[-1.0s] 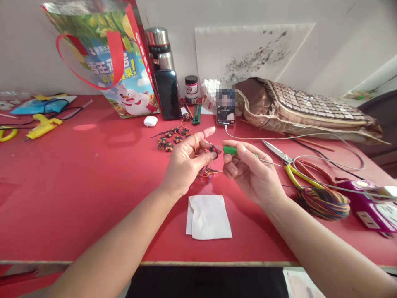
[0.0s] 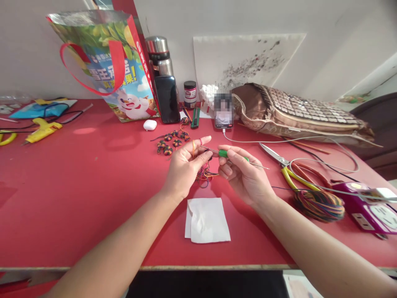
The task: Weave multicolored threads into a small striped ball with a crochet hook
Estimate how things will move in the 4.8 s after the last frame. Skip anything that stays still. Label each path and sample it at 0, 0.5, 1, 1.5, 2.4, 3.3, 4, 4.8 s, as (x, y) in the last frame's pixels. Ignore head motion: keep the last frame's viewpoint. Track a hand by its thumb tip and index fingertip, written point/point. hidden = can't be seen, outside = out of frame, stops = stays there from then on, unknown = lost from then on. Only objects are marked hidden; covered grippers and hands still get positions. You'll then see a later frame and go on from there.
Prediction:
green-handled crochet hook: (229, 156) (233, 158) (235, 160) (237, 160) (238, 167) (242, 168) (246, 166) (246, 166)
small multicolored crochet piece with thread: (208, 155) (212, 157) (211, 158) (211, 158) (212, 158) (214, 155) (219, 153) (219, 153)
left hand: (217, 151)/(213, 138) (216, 151)/(214, 139) (219, 153)/(217, 135) (220, 152)/(216, 128) (215, 152)/(212, 130) (216, 145)/(219, 141) (207, 137)/(214, 146) (210, 131)/(213, 143)
right hand: (225, 152)/(222, 148) (223, 155)/(221, 152) (227, 154)/(223, 153) (232, 152)/(226, 152) (228, 161)/(222, 154) (228, 161)/(224, 154) (236, 158)/(229, 153) (236, 157)/(229, 152)

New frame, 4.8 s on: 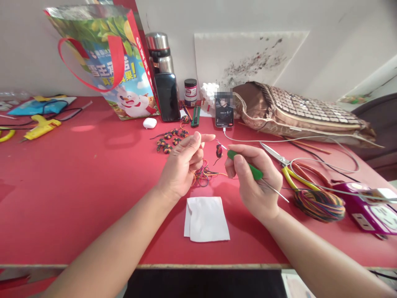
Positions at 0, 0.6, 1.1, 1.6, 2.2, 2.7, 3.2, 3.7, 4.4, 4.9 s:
small multicolored crochet piece with thread: (219, 151) (222, 149) (220, 148) (219, 152) (219, 154) (214, 155) (218, 157) (207, 157) (197, 153) (195, 155)
left hand: (210, 129)/(213, 142) (218, 151)/(217, 152) (220, 147)/(225, 157) (221, 146)/(225, 150) (227, 154)/(220, 136) (221, 149)/(216, 133) (226, 152)/(216, 132) (212, 148)/(213, 132) (200, 147)/(207, 124) (198, 149)/(211, 130)
right hand: (236, 156)/(229, 151) (239, 154)/(231, 149) (237, 155)/(230, 151) (237, 155)/(229, 151) (234, 155)/(228, 151) (233, 156)/(226, 154) (230, 159)/(224, 152) (229, 163)/(222, 156) stops

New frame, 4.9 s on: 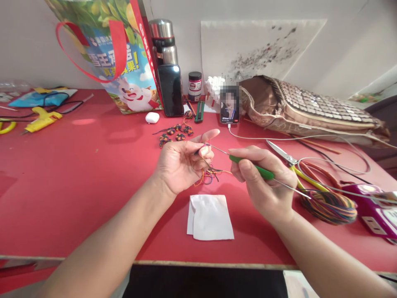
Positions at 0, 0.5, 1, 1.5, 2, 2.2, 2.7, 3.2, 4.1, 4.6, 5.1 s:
green-handled crochet hook: (253, 167) (251, 168) (254, 160) (255, 158) (254, 158) (250, 167) (252, 169) (255, 167) (258, 167) (261, 167) (258, 163)
small multicolored crochet piece with thread: (199, 151) (198, 149) (215, 155) (217, 155) (218, 155) (222, 155) (223, 156) (217, 159) (200, 153) (198, 154) (218, 161)
left hand: (204, 145)/(217, 125) (200, 145)/(214, 129) (220, 153)/(227, 135) (227, 147)/(229, 129) (226, 149)/(227, 126) (229, 147)/(222, 122) (234, 154)/(227, 123) (228, 151)/(227, 126) (206, 147)/(219, 123) (198, 151)/(224, 129) (228, 156)/(229, 130)
right hand: (238, 162)/(228, 155) (236, 163)/(227, 155) (247, 153)/(237, 149) (248, 148)/(238, 148) (247, 147)/(236, 148) (239, 158)/(232, 150) (240, 160)/(231, 153) (247, 159)/(236, 151) (246, 162)/(235, 154) (250, 162)/(238, 156) (252, 152)/(240, 150)

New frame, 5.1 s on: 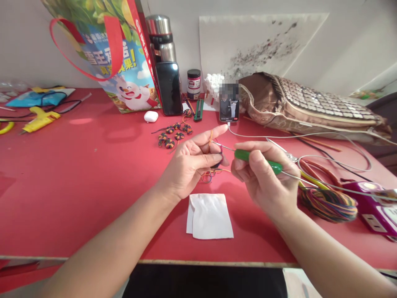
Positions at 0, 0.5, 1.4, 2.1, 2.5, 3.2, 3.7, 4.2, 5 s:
green-handled crochet hook: (258, 161) (260, 160) (255, 168) (260, 163) (254, 162) (246, 167) (255, 164) (253, 164) (249, 165)
small multicolored crochet piece with thread: (217, 160) (217, 156) (204, 151) (203, 151) (218, 158) (215, 159) (216, 154) (210, 150) (218, 155)
left hand: (227, 155)/(229, 129) (226, 148)/(228, 122) (212, 147)/(222, 126) (211, 148)/(224, 130) (229, 155)/(234, 133) (229, 158)/(227, 127) (231, 153)/(225, 129) (222, 153)/(225, 124) (237, 160)/(227, 120)
right hand: (252, 151)/(240, 149) (250, 148)/(240, 150) (246, 159)/(234, 152) (253, 153)/(239, 154) (244, 153)/(235, 151) (229, 160)/(217, 152) (238, 155)/(229, 146) (236, 156)/(228, 146) (229, 162)/(230, 156)

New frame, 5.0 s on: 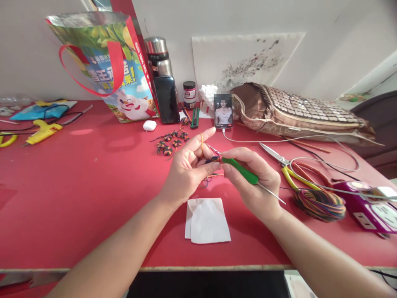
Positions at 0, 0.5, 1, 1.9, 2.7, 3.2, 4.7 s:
green-handled crochet hook: (240, 170) (249, 166) (247, 162) (242, 168) (239, 158) (251, 167) (243, 176)
small multicolored crochet piece with thread: (212, 161) (220, 159) (221, 158) (213, 159) (210, 157) (212, 172) (207, 162)
left hand: (229, 165)/(219, 129) (233, 163)/(223, 132) (233, 164)/(221, 132) (220, 160)/(218, 130) (219, 160)/(216, 127) (220, 185)/(241, 150) (212, 169)/(215, 136)
right hand: (223, 167)/(223, 162) (225, 161)/(232, 159) (226, 157)/(234, 156) (232, 162)/(227, 158) (237, 155)/(231, 149) (249, 146)/(241, 165) (239, 164)/(228, 179)

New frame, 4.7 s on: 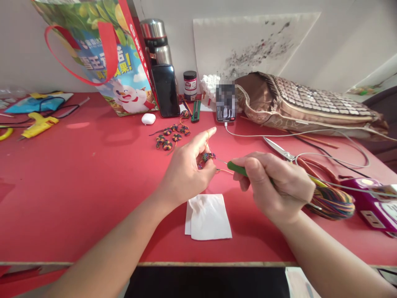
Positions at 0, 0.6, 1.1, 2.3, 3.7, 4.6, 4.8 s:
green-handled crochet hook: (247, 172) (243, 179) (261, 179) (261, 159) (266, 161) (262, 159) (262, 159)
small multicolored crochet piece with thread: (208, 157) (206, 154) (213, 160) (219, 158) (220, 167) (215, 152) (214, 152)
left hand: (213, 164)/(217, 129) (211, 160)/(213, 128) (221, 163)/(223, 132) (229, 158)/(219, 126) (229, 170)/(228, 132) (222, 152)/(211, 122) (221, 151)/(211, 123)
right hand: (243, 159)/(230, 176) (234, 169)/(220, 176) (230, 159)/(221, 167) (245, 140)/(241, 153) (259, 141)/(249, 159) (258, 139)/(243, 152) (257, 141)/(242, 152)

